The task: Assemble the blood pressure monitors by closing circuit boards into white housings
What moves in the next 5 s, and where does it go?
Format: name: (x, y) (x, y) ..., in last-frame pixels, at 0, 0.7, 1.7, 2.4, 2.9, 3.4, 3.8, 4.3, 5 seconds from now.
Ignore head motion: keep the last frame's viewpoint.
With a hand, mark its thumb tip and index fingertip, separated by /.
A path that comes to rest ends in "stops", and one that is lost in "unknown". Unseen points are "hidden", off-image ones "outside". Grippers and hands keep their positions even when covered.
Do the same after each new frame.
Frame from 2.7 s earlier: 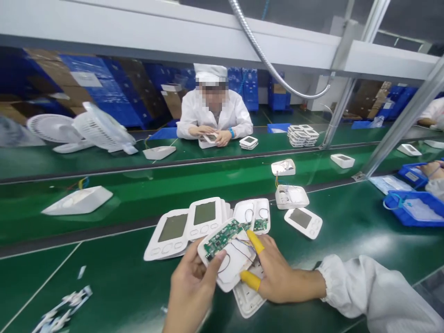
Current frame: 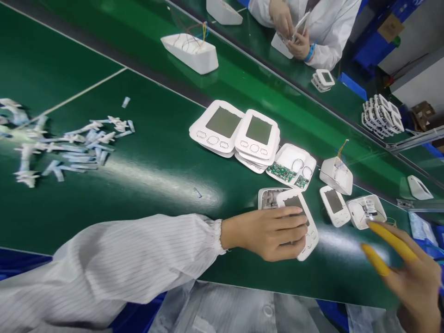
white display panel with circuit board: (298, 220) (300, 231) (285, 224) (297, 243) (296, 234) (294, 226) (293, 219) (292, 223) (295, 224)
white housing base with wires: (271, 200) (271, 200) (271, 200) (271, 200) (271, 200) (271, 200) (271, 200) (275, 218) (275, 210)
left hand: (302, 244)/(302, 257) (290, 238)/(296, 235) (288, 214)/(302, 204) (286, 214)/(300, 207) (290, 211)/(304, 209) (286, 211)/(289, 210) (278, 202)/(282, 200) (268, 238)/(278, 217) (268, 237)/(279, 205)

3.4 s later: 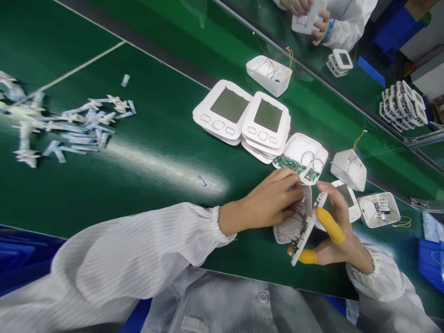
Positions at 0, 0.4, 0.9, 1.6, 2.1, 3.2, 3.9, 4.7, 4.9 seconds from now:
white housing base with wires: (291, 222) (291, 222) (286, 212) (288, 206) stops
left hand: (294, 205)/(298, 204) (287, 195)/(292, 193) (275, 231)/(286, 210) (273, 230)/(287, 198) (271, 232)/(289, 208) (274, 225)/(290, 208) (271, 227)/(288, 209) (268, 228)/(280, 220) (268, 228)/(277, 224)

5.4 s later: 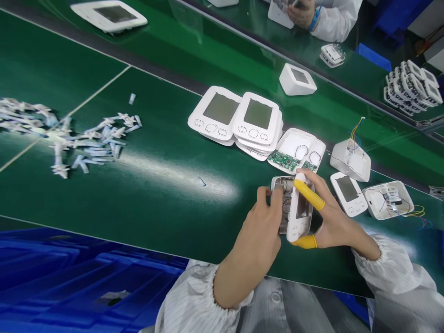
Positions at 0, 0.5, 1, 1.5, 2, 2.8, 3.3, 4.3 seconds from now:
left hand: (265, 226)/(282, 194) (272, 222)/(287, 189) (274, 223)/(287, 193) (272, 220)/(288, 198) (272, 213)/(282, 209) (280, 210)/(290, 213) (275, 213)/(288, 219) (269, 216)/(282, 224)
right hand: (291, 237)/(294, 183) (290, 238)/(296, 183) (290, 240)/(299, 183) (291, 237)/(297, 181) (290, 241)/(297, 181) (291, 237)/(295, 179) (290, 234)/(295, 181) (292, 224)/(281, 195)

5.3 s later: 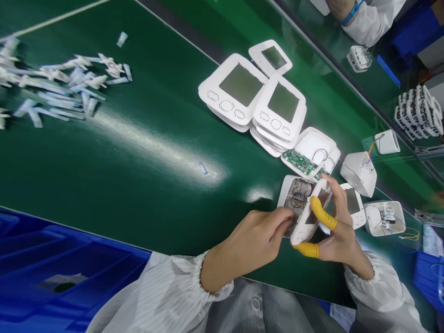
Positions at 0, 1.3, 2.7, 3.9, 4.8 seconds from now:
left hand: (285, 221)/(295, 222) (289, 223)/(294, 227) (285, 225)/(296, 223) (280, 213)/(288, 223) (279, 209)/(283, 225)
right hand: (294, 234)/(309, 201) (292, 233)/(291, 204) (290, 234)/(300, 206) (294, 236)/(297, 208) (291, 237)/(300, 206)

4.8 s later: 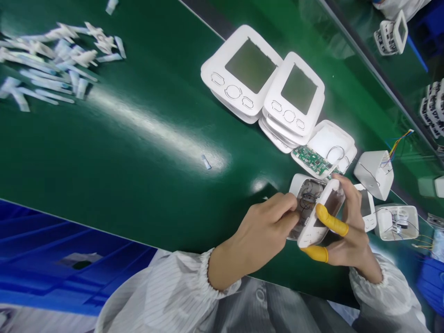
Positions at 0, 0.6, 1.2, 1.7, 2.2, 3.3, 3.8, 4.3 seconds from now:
white display panel with circuit board: (321, 214) (317, 212) (316, 214) (319, 218) (314, 217) (313, 245) hidden hidden
white housing base with wires: (305, 201) (300, 197) (301, 197) (302, 208) (295, 207) (321, 229) hidden hidden
left hand: (287, 210)/(290, 227) (288, 211)/(288, 233) (290, 213)/(290, 237) (288, 218)/(304, 218) (289, 217)/(289, 205) (285, 182)/(299, 188) unknown
right hand: (298, 240)/(311, 210) (301, 234)/(305, 210) (306, 234)/(302, 213) (297, 237)/(333, 195) (298, 234)/(341, 192) (318, 283)/(391, 263) unknown

